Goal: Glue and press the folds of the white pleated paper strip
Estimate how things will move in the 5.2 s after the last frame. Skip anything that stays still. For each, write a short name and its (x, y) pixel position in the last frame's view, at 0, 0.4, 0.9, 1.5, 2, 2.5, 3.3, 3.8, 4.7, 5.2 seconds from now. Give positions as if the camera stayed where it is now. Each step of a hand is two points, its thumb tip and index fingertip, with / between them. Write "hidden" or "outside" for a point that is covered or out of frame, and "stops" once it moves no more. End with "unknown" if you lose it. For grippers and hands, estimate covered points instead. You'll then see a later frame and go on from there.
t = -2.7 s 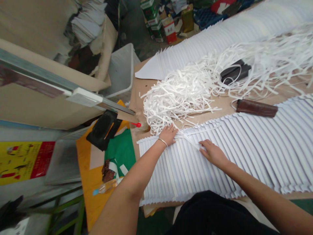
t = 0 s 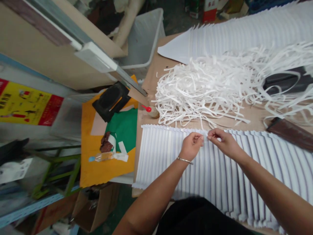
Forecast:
brown folded leather pressing tool: (292, 135) hidden hidden hidden hidden hidden hidden hidden (292, 132) (289, 157)
thin white paper strip: (205, 136) (189, 152) (164, 151) (157, 143) (156, 142) (157, 142) hidden hidden hidden hidden
left hand: (202, 138)/(202, 139) (191, 151)/(189, 153) (164, 152)/(163, 154) (154, 154)/(154, 153) (153, 154)/(154, 153) (154, 154)/(155, 154) (156, 144)/(157, 134) (158, 167)/(161, 157) (220, 212)/(225, 200) outside/(271, 233)
right hand: (209, 137)/(209, 138) (190, 154)/(191, 150) (161, 151)/(166, 151) (159, 133)/(161, 134) (158, 132)/(161, 132) (159, 131)/(161, 131) (179, 171)/(180, 166) (202, 189)/(205, 179) (300, 139)/(308, 142) unknown

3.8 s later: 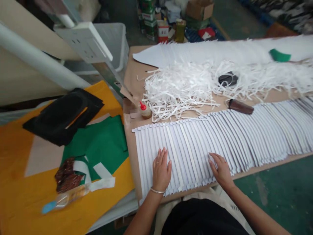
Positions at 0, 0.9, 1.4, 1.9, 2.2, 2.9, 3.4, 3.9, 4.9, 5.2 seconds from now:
brown folded leather pressing tool: hidden (243, 104) (247, 118) (252, 135) (256, 135) (231, 131) (219, 143) (210, 151) (175, 156) (166, 191)
left hand: (169, 162)/(168, 151) (230, 170)/(229, 160) (252, 179)/(255, 170) (275, 178)/(275, 169) (267, 171)/(270, 163) (251, 174)/(247, 163) (227, 166)/(217, 167) (216, 169)/(206, 174) (185, 179)/(172, 183) (168, 185)/(155, 191)
right hand: (211, 162)/(209, 154) (245, 107)/(248, 107) unknown

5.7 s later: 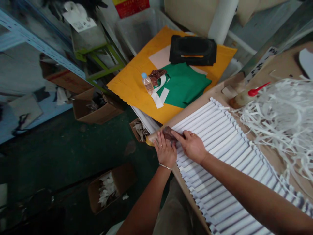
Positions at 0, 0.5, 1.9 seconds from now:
brown folded leather pressing tool: (173, 135) hidden outside
left hand: (172, 142)/(165, 132) (172, 142)/(165, 132) outside

